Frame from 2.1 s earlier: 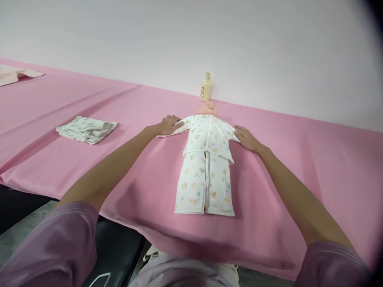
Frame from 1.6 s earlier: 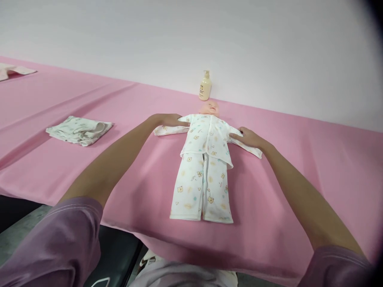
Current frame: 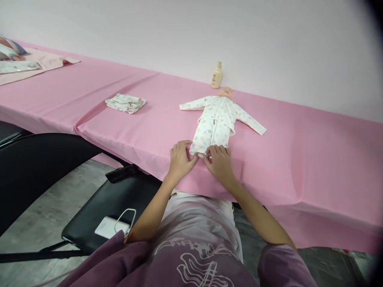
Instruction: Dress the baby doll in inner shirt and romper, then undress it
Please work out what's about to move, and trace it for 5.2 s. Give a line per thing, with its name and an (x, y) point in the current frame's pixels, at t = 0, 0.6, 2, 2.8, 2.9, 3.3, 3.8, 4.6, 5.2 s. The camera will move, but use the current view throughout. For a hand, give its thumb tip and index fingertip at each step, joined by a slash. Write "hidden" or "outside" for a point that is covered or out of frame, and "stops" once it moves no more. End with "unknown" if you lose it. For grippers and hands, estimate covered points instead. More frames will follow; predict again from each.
left hand: (196, 155)/(192, 145) (190, 156)/(188, 150) (208, 159)/(211, 157) (213, 159)/(211, 159) (213, 159)/(210, 159) (212, 158)/(207, 162) (211, 135)/(209, 129) (218, 114)/(214, 115) (220, 118)/(215, 118)
right hand: (205, 155)/(207, 157) (210, 158)/(210, 157) (226, 164)/(228, 158) (223, 165)/(223, 163) (222, 163)/(224, 163) (223, 160)/(225, 164) (229, 138)/(233, 139) (214, 124)/(221, 115) (219, 116)/(221, 117)

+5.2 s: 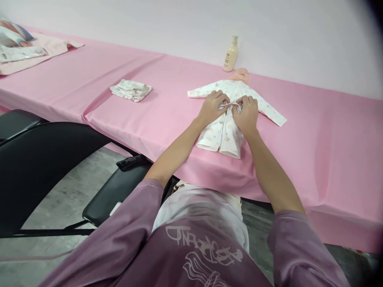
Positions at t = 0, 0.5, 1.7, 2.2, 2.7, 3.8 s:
left hand: (234, 104)/(228, 105) (231, 105)/(226, 105) (218, 106)/(219, 102) (211, 109)/(209, 107) (215, 108)/(210, 106) (207, 111)/(206, 107)
right hand: (233, 103)/(235, 103) (232, 103)/(232, 100) (241, 115)/(239, 109) (244, 121)/(247, 125) (244, 127)/(248, 131) (248, 127)/(255, 129)

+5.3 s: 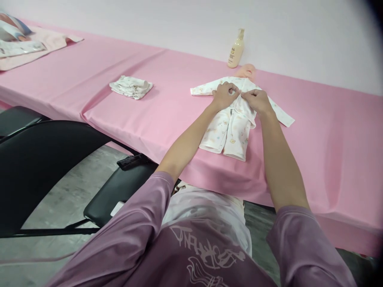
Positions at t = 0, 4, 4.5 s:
left hand: (242, 89)/(238, 92) (241, 83)/(240, 88) (242, 81)/(239, 88)
right hand: (241, 96)/(244, 97) (245, 86)/(245, 89) (246, 87)/(246, 92)

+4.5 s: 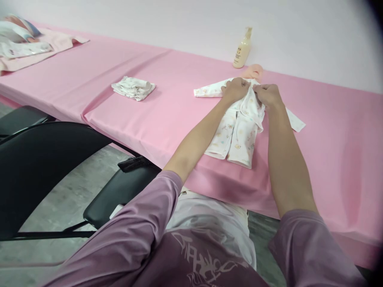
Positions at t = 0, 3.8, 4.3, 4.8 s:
white printed baby shirt: (250, 98) (250, 100) (247, 93) (246, 91)
left hand: (249, 82)/(246, 90) (251, 76)/(249, 79) (240, 115)/(236, 107) (236, 99)/(232, 102)
right hand: (254, 88)/(253, 94) (257, 79)/(257, 80) (237, 123)/(248, 115) (247, 105)/(251, 107)

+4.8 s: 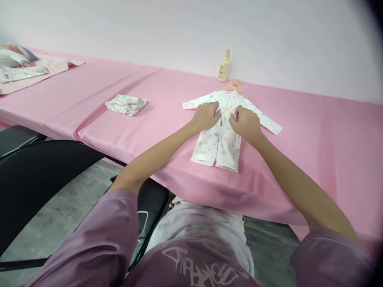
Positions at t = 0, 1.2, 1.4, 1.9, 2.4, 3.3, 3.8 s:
white printed baby shirt: (227, 104) (232, 113) stops
white printed baby pants: (218, 143) (218, 134) (218, 134) (217, 137) (218, 143) (220, 150) (220, 154)
left hand: (219, 110)/(217, 113) (223, 104)/(213, 104) (221, 106)/(213, 106) (217, 116)/(210, 114) (217, 131)/(208, 122) (209, 154)/(211, 130) (207, 164)/(212, 138)
right hand: (230, 115)/(234, 117) (228, 105)/(241, 108) (231, 114)/(244, 111) (230, 119)/(240, 119) (225, 134)/(239, 130) (227, 157)/(234, 140) (227, 168)/(235, 149)

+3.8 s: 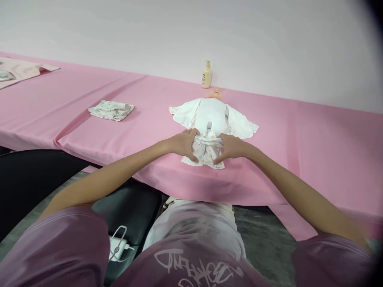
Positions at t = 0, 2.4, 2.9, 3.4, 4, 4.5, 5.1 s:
white printed baby pants: (206, 151) (268, 220) (264, 216) (252, 226) (239, 214) (229, 196) (229, 194)
left hand: (196, 162)/(199, 138) (256, 202)/(244, 190) (264, 196)/(244, 187) (264, 190)/(245, 185) (269, 187)/(255, 175) (254, 169)/(250, 159) (254, 178)/(247, 159)

